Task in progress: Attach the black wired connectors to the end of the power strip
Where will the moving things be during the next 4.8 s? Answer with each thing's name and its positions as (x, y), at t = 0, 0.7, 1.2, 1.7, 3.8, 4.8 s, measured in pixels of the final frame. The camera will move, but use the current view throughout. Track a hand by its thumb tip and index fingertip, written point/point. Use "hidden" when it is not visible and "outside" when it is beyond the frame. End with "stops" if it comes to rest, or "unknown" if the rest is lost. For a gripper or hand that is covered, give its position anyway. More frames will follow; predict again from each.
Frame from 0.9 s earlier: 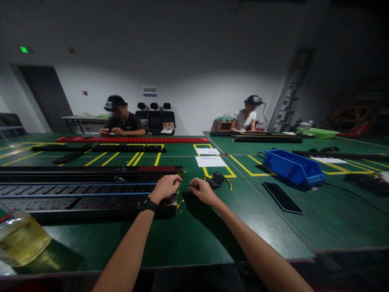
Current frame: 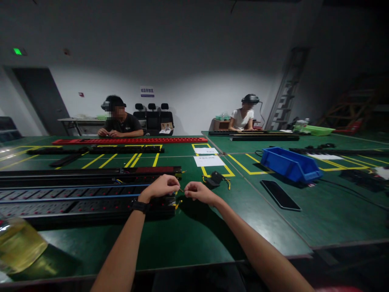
left hand: (182, 189)/(180, 190) (174, 199)/(174, 201) (173, 200)/(174, 203) (181, 202)/(180, 204) stops
right hand: (184, 194)/(186, 193) (185, 199)/(183, 200) (181, 202)/(182, 203) (181, 202)/(182, 201) (282, 195)/(282, 186) (284, 189)/(282, 186)

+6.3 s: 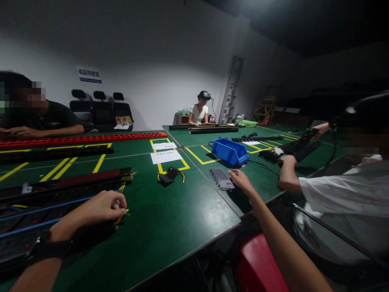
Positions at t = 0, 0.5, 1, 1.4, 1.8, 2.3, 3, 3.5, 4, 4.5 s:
left hand: (128, 213)/(124, 214) (129, 211)/(122, 213) (130, 210)/(120, 215) (130, 211)/(120, 215) (130, 210)/(119, 216) (130, 212)/(119, 216) (125, 212)/(116, 217) stops
right hand: (227, 171)/(229, 171) (230, 173)/(225, 171) (230, 177)/(226, 172) (229, 179)/(225, 173) (230, 178)/(226, 172) (232, 178)/(227, 174) (227, 174)/(222, 170) (226, 174)/(221, 169) (231, 173)/(225, 175) (233, 172)/(227, 174)

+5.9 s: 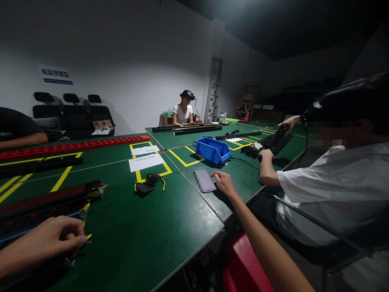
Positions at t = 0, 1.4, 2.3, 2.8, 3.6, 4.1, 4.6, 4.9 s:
left hand: (87, 240)/(78, 247) (92, 238)/(77, 251) (91, 237)/(75, 251) (90, 238)/(74, 251) (89, 239)/(74, 250) (89, 242)/(73, 253) (88, 243)/(73, 254) (85, 245)/(75, 255)
right hand: (216, 175)/(210, 178) (217, 174)/(211, 176) (203, 186)/(211, 170) (204, 186)/(211, 170) (202, 181)/(210, 168) (203, 181)/(210, 168) (200, 180)/(208, 168) (160, 179)/(162, 175)

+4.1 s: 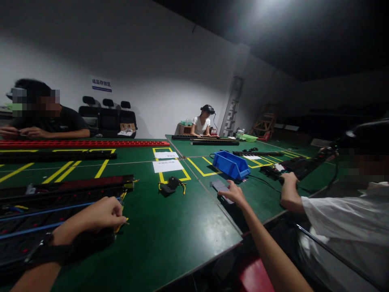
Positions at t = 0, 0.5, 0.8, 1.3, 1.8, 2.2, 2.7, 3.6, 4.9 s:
black wired connector: (173, 182) (173, 182) (173, 182) (173, 182) (172, 184) (160, 191) (135, 230) (127, 228) (125, 231)
left hand: (127, 221)/(114, 227) (128, 221)/(115, 228) (126, 222)/(116, 229) (131, 205)/(114, 221) (130, 205)/(115, 219) (129, 208)/(114, 221) (129, 212)/(115, 226) (131, 210)/(114, 227) (124, 204)/(123, 206)
right hand: (220, 192)/(228, 181) (217, 189)/(226, 180) (184, 181)/(185, 178) (182, 180)/(181, 179) (178, 182)/(177, 182) (162, 187)/(163, 188) (140, 219)/(140, 218) (127, 218)/(128, 215) (185, 188)/(185, 187)

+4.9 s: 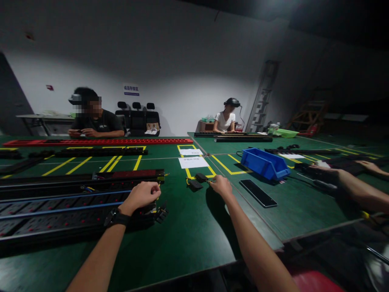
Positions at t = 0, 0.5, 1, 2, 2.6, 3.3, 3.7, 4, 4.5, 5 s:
short yellow wire lead: (210, 181) (189, 182) (159, 186) (159, 187) hidden hidden hidden hidden hidden hidden
left hand: (159, 193)/(158, 194) (162, 185)/(160, 192) (162, 189)/(162, 189) (158, 191)/(154, 194) (160, 193)/(158, 195) (159, 191)/(158, 195) (156, 192)/(159, 195) (158, 191)/(156, 196) (159, 192)/(156, 195) (160, 193)/(156, 195)
right hand: (212, 184)/(212, 182) (192, 180)/(189, 178) (167, 184)/(164, 182) (180, 171)/(178, 176) (180, 173)/(179, 178) (181, 175)/(179, 179) (193, 168)/(190, 171) unknown

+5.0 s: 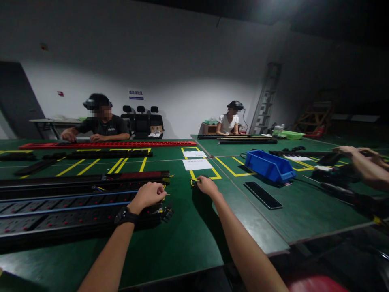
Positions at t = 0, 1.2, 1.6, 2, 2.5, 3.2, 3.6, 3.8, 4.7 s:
black box connector with yellow wires: (198, 186) (183, 193) (181, 196) (181, 194) (175, 194) (174, 200) (171, 204) (171, 202) (168, 199)
right hand: (198, 183)/(196, 180) (180, 193)/(182, 190) (180, 206)/(177, 191) (182, 206)/(181, 191) (177, 201)/(171, 187) (176, 202)/(171, 196) (170, 203)/(170, 194) (170, 203)/(170, 195) (166, 200)/(167, 189)

